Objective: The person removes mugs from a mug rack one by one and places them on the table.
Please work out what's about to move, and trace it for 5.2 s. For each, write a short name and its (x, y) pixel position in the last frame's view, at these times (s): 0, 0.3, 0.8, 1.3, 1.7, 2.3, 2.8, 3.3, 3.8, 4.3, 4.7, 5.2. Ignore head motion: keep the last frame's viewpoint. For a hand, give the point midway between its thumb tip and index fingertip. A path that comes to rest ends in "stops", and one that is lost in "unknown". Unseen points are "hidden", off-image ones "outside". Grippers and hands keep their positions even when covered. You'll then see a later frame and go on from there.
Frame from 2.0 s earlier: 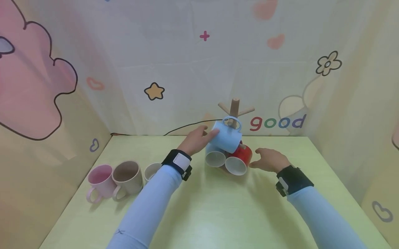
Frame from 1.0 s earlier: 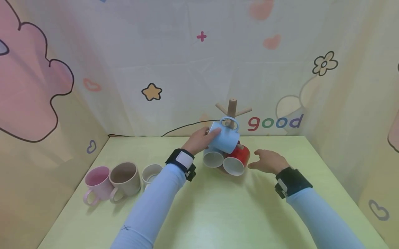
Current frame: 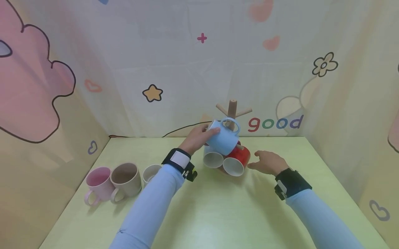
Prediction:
light blue mug: (223, 138) (220, 136) (212, 144) (208, 152) (207, 155) (206, 157) (205, 158) (204, 159) (202, 161) (197, 165) (191, 170) (190, 171)
left hand: (217, 126) (215, 124) (210, 130) (208, 138) (208, 141) (210, 145) (210, 147) (211, 149) (209, 151) (206, 154) (204, 146) (192, 137)
right hand: (251, 160) (251, 159) (251, 157) (249, 154) (244, 151) (228, 151) (219, 158) (216, 163) (212, 166) (208, 169) (202, 174) (200, 176)

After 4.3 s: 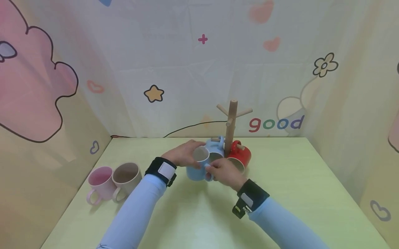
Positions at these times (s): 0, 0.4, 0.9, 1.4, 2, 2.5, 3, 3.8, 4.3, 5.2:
light blue mug: (198, 165) (192, 170) (191, 171) (187, 171) (183, 172) (180, 174) stops
left hand: (206, 154) (205, 146) (193, 137) (175, 137) (166, 144) (166, 146) (168, 146) (172, 146) (175, 146) (178, 147)
right hand: (209, 168) (203, 174) (200, 176) (196, 177) (190, 179) (185, 182) (179, 186) (199, 171) (214, 163) (227, 167)

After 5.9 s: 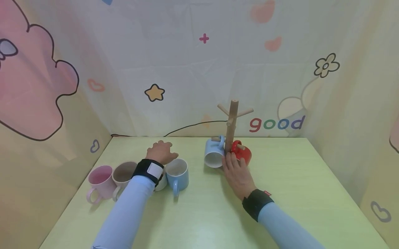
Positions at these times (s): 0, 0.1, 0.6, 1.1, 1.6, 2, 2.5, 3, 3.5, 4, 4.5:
red mug: (242, 154) (242, 154) (242, 153) (242, 153) (242, 153) (244, 153) (249, 155) (249, 159) (240, 165) (226, 168) (214, 169)
left hand: (178, 148) (178, 149) (179, 149) (180, 148) (182, 149) (181, 149) (182, 149) (183, 148) (185, 148) (188, 146) (195, 144)
right hand: (231, 167) (231, 167) (234, 167) (234, 166) (235, 166) (238, 164) (243, 164) (243, 167) (236, 172) (226, 172) (215, 172)

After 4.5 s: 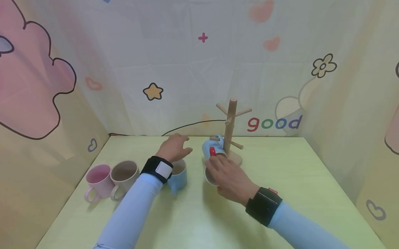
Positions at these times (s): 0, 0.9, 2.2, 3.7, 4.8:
red mug: (213, 168) (207, 171) (202, 178) (205, 169) (200, 174)
left hand: (194, 143) (206, 156) (202, 164) (197, 166) (195, 178)
right hand: (213, 171) (210, 174) (212, 173) (231, 163) (243, 174)

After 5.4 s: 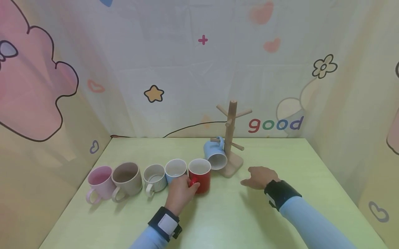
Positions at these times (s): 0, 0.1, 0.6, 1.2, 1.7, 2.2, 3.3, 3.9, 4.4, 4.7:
light blue mug: (215, 155) (215, 155) (215, 155) (215, 155) (215, 155) (215, 155) (217, 156) (218, 155) (222, 157) (223, 156)
left hand: (199, 183) (200, 183) (201, 184) (202, 186) (201, 180) (197, 165) (194, 154) stops
right hand: (245, 175) (245, 175) (246, 169) (245, 170) (243, 157) (242, 149) (244, 145) (246, 144) (248, 141) (249, 138)

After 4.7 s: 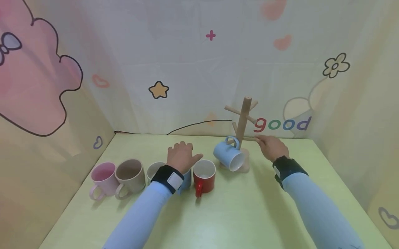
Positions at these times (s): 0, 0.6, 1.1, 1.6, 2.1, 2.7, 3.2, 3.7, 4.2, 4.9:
light blue mug: (229, 156) (235, 155) (235, 154) (235, 154) (235, 154) (235, 154) (236, 155) (237, 155) (235, 158) (234, 162)
left hand: (200, 152) (202, 152) (203, 152) (201, 151) (204, 150) (204, 150) (204, 150) (207, 150) (211, 148) (223, 151)
right hand: (255, 138) (256, 132) (257, 130) (260, 136) (250, 148) (243, 153) (244, 154) (246, 152) (243, 154) (239, 156)

